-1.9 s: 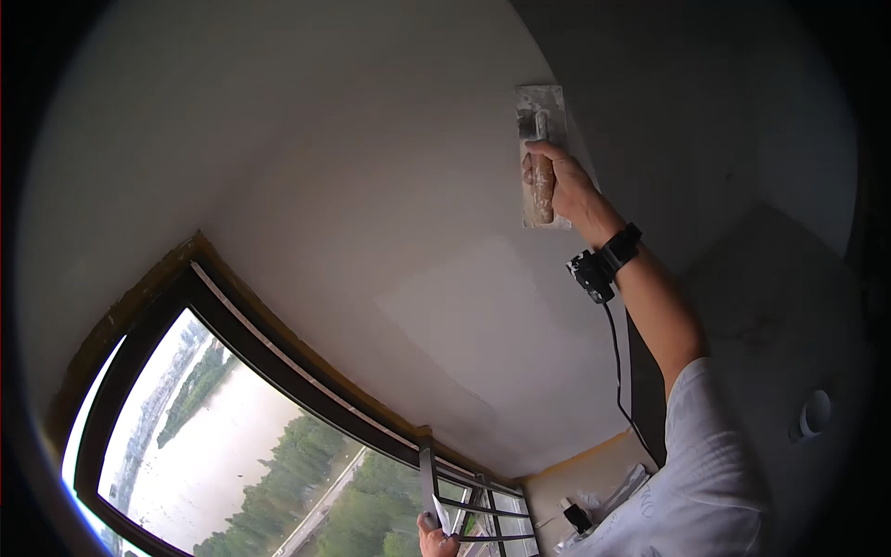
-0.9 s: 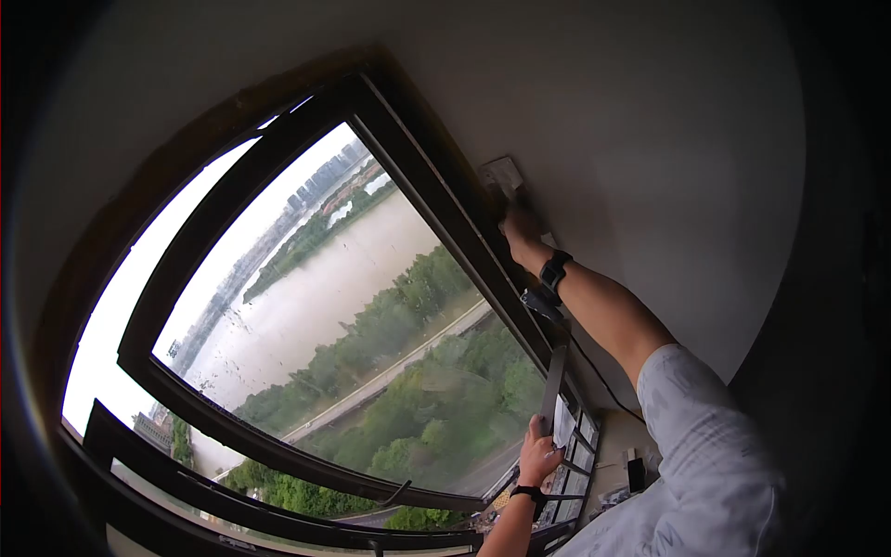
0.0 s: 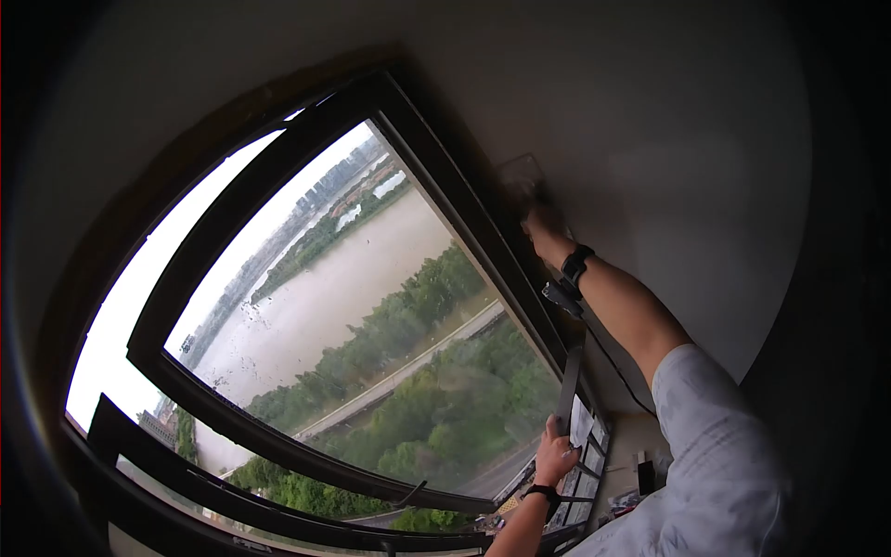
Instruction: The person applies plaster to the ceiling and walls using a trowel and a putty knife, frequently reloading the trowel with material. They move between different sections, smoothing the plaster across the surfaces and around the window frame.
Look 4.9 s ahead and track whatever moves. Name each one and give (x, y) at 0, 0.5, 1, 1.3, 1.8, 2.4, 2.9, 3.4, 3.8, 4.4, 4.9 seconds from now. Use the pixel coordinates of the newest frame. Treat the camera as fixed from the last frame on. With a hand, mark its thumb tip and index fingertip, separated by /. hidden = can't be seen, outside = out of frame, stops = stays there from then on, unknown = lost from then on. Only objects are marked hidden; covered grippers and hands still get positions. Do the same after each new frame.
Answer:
rectangular plastering trowel: (533, 201) (529, 198) (629, 159) (743, 144) (685, 163) (479, 106) (664, 79) (815, 167) (572, 212) (656, 180) (561, 264)
right hand: (527, 203)/(523, 215) (521, 217)/(519, 221) (627, 163)/(625, 162) (752, 134)/(738, 141) (674, 182)/(685, 199) (450, 116)/(454, 122) (634, 82)/(652, 105) (801, 169)/(796, 183) (559, 227)/(572, 243) (628, 195)/(637, 211) (554, 265)/(551, 276)

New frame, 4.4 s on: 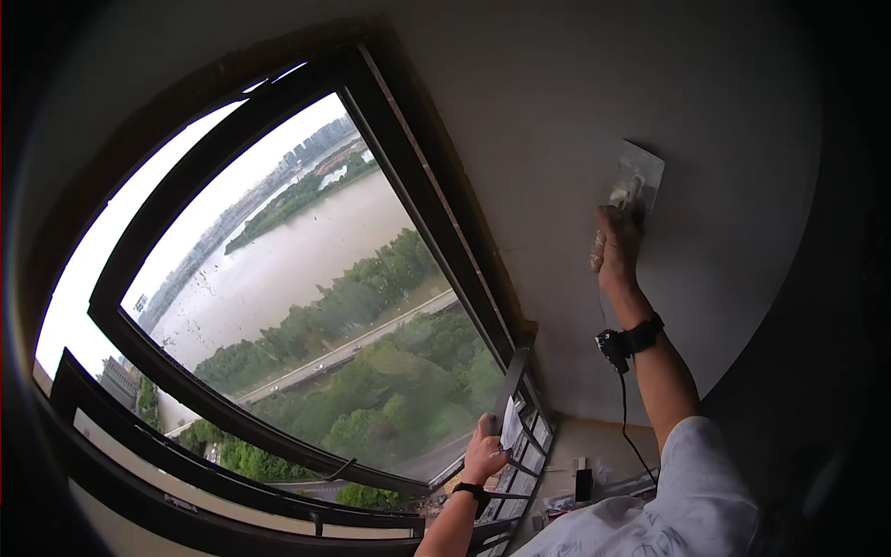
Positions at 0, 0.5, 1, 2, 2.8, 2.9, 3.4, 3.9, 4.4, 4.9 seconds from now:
rectangular plastering trowel: (629, 199) (518, 264) (535, 270) (740, 253) (505, 227) (509, 230) (726, 234) (775, 327) (735, 429) (830, 175)
wide putty knife: (508, 426) (509, 428) (511, 426) (502, 428) (509, 428) (508, 427) (501, 425) (619, 436) (688, 468) (685, 427)
left hand: (508, 448)/(504, 443) (505, 448)/(503, 442) (506, 448)/(501, 444) (512, 450)/(504, 443) (511, 450)/(508, 440) (511, 450)/(509, 442) (506, 451)/(505, 441) (609, 464)/(604, 456) (678, 456)/(674, 466) (657, 449)/(661, 456)
right hand: (594, 210)/(602, 228) (511, 264)/(506, 275) (527, 273)/(521, 276) (742, 254)/(740, 265) (492, 235)/(489, 235) (491, 241)/(492, 239) (719, 232)/(718, 236) (766, 350)/(766, 366) (758, 387)/(753, 432) (850, 200)/(846, 172)

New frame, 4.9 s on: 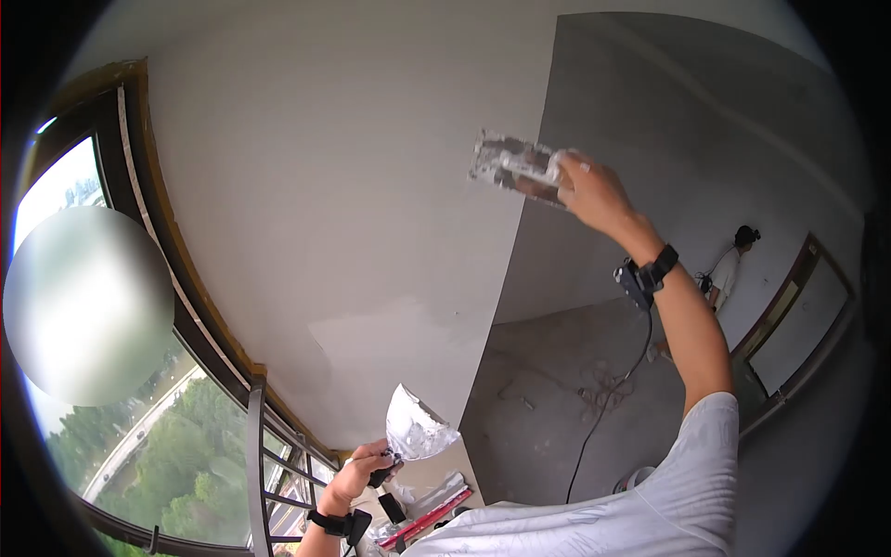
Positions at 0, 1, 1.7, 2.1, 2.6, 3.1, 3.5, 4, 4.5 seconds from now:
rectangular plastering trowel: (530, 171) (477, 306) (485, 399) (517, 358) (500, 227) (504, 141) (513, 160) (485, 328) (486, 403)
wide putty knife: (412, 433) (428, 429) (458, 396) (452, 426) (449, 442) (439, 450) (437, 451) (451, 440) (426, 439)
left hand: (389, 459)/(399, 464) (406, 456)/(420, 453) (455, 427)/(457, 414) (425, 458)/(438, 429) (430, 476)/(438, 451) (423, 478)/(430, 460) (426, 474)/(430, 460) (437, 467)/(442, 459) (410, 453)/(418, 469)
right hand: (562, 188)/(555, 164) (477, 316)/(482, 313) (496, 389)/(483, 387) (532, 347)/(517, 346) (508, 238)/(509, 234) (531, 153)/(533, 138) (512, 147)/(512, 128) (486, 334)/(487, 331) (474, 399)/(481, 390)

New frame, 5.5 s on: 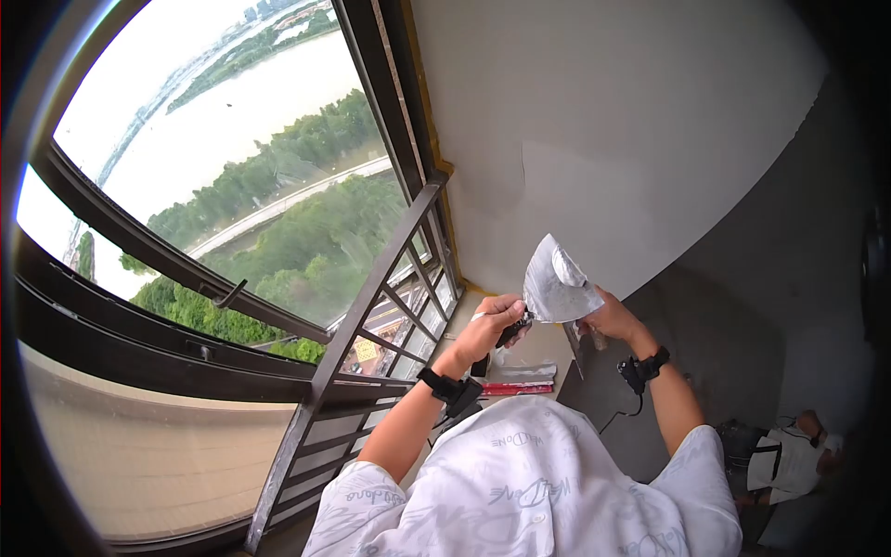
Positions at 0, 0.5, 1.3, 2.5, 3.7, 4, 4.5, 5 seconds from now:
rectangular plastering trowel: (585, 323) (551, 286) (489, 185) (478, 165) (477, 164) (472, 168) (470, 155) (473, 163)
wide putty knife: (554, 288) (519, 255) (404, 221) (399, 229) (407, 217) (405, 215) stops
left hand: (523, 302)/(525, 323) (502, 297)/(506, 286) (410, 246)/(398, 245) (408, 252)/(400, 242) (407, 249)/(396, 241) stops
right hand: (575, 310)/(582, 300) (545, 314)/(541, 303) (469, 194)/(471, 193) (469, 179)/(471, 176) (458, 185)/(474, 181) (451, 188)/(469, 184) (454, 176)/(472, 171) (451, 175)/(474, 177)

